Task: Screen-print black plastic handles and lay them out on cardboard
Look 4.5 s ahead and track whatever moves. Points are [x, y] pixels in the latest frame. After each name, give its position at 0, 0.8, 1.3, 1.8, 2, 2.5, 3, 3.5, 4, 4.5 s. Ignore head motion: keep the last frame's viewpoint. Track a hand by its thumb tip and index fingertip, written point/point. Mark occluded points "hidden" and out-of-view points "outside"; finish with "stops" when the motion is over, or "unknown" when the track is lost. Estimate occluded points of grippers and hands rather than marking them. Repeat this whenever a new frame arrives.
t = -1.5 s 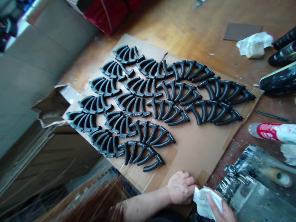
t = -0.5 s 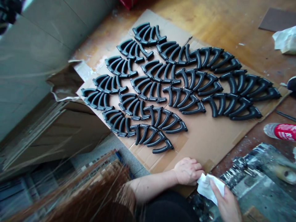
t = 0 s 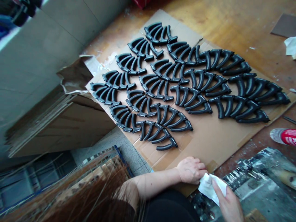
white wiping tissue: [211, 187] [211, 188] [217, 189] [218, 189] [218, 189] [218, 190] outside outside outside outside
black plastic handle: [220, 107] [220, 107] [220, 107] [220, 107] [220, 107] [229, 114] [192, 140] [197, 142] [192, 143] outside
black plastic handle: [229, 105] [229, 105] [229, 105] [229, 105] [229, 105] [238, 117] [202, 143] [207, 147] [204, 155] [204, 155]
black plastic handle: [239, 107] [239, 107] [239, 107] [239, 107] [239, 107] [249, 124] [211, 151] [215, 153] [210, 153] [210, 153]
black plastic handle: [247, 112] [247, 112] [247, 112] [247, 112] [247, 112] [253, 132] [218, 159] [221, 161] stops
black plastic handle: [257, 118] [257, 118] [257, 118] [257, 118] [257, 118] [255, 143] [224, 166] [223, 168] [222, 170] [222, 170]
left hand: [204, 182]/[202, 175] [205, 181]/[202, 175] [217, 157]/[221, 154] [249, 127]/[253, 113] [245, 126]/[245, 112] [240, 143]/[249, 134] [205, 164]/[207, 159] [202, 156]/[203, 146] [200, 161]/[198, 153] outside
right hand: [212, 180]/[212, 182] [212, 180]/[211, 181] [224, 185]/[215, 177] [228, 188]/[217, 179] [228, 189]/[216, 179] [228, 191]/[216, 179] outside/[231, 208] outside outside outside

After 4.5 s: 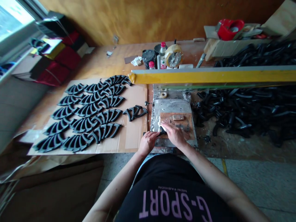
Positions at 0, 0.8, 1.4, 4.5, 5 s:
white wiping tissue: [164, 126] [168, 135] [178, 137] hidden [204, 132]
black plastic handle: [129, 114] [129, 114] [129, 114] [127, 112] [137, 115]
left hand: [157, 137]/[160, 133] [158, 137]/[160, 133] [159, 137]/[160, 133] [133, 114]/[132, 113] unknown
right hand: [167, 129]/[159, 123] [170, 140]/[162, 135] [174, 137]/[176, 127] unknown

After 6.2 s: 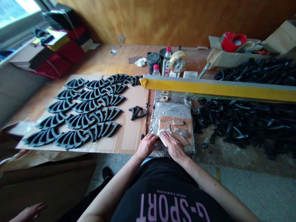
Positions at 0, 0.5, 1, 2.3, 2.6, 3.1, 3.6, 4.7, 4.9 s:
white wiping tissue: [164, 135] [167, 143] [165, 136] [173, 127] [160, 130] [160, 133] [182, 151] [172, 129] [160, 130]
black plastic handle: [133, 113] [133, 113] [133, 113] [155, 132] [155, 139] [155, 139] [158, 139] hidden hidden
black plastic handle: [137, 112] [137, 112] [137, 112] [137, 112] [137, 112] [137, 112] [137, 112] [150, 130] [154, 138]
left hand: [158, 141]/[159, 138] [157, 141]/[159, 139] [157, 142]/[159, 138] [148, 135]/[150, 131] [152, 143]/[155, 139] [153, 144]/[154, 139] [157, 143]/[157, 140] [144, 134]/[146, 130] [150, 144]/[155, 138]
right hand: [168, 142]/[161, 134] [173, 147]/[165, 142] [165, 137]/[165, 135] [175, 130]/[171, 124] [163, 138]/[155, 131] [165, 141]/[157, 134] [182, 144]/[178, 143] [172, 131]/[170, 126] [164, 134]/[157, 127]

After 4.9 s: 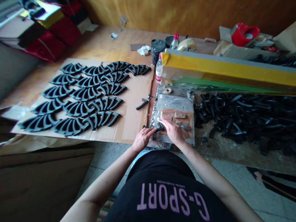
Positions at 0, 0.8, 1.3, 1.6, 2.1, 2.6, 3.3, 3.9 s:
white wiping tissue: [162, 121] [163, 129] [165, 130] [166, 123] [193, 137] [180, 124] [164, 129] [178, 140]
black plastic handle: [142, 105] [142, 105] [142, 105] [142, 105] [142, 105] [143, 106] [157, 131] [159, 130]
left hand: [151, 135]/[157, 129] [152, 136]/[158, 132] [152, 137]/[158, 132] [153, 136]/[158, 132] [183, 115]/[186, 108] [143, 112]/[143, 109] [155, 134]/[156, 130] [155, 135]/[156, 131]
right hand: [166, 125]/[160, 119] [167, 137]/[158, 129] [164, 128]/[163, 126] [167, 121]/[167, 121] [190, 130]/[191, 130] [182, 124]/[180, 119] [166, 136]/[159, 128] [181, 135]/[175, 133]

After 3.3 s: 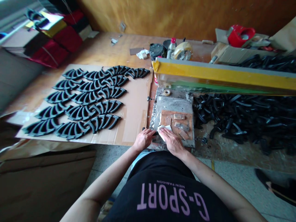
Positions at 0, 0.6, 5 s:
white wiping tissue: [164, 130] [177, 141] hidden
left hand: [155, 136]/[156, 132] [155, 137]/[155, 133] [143, 109]/[146, 107]
right hand: [166, 137]/[159, 130] [180, 136]/[174, 134] unknown

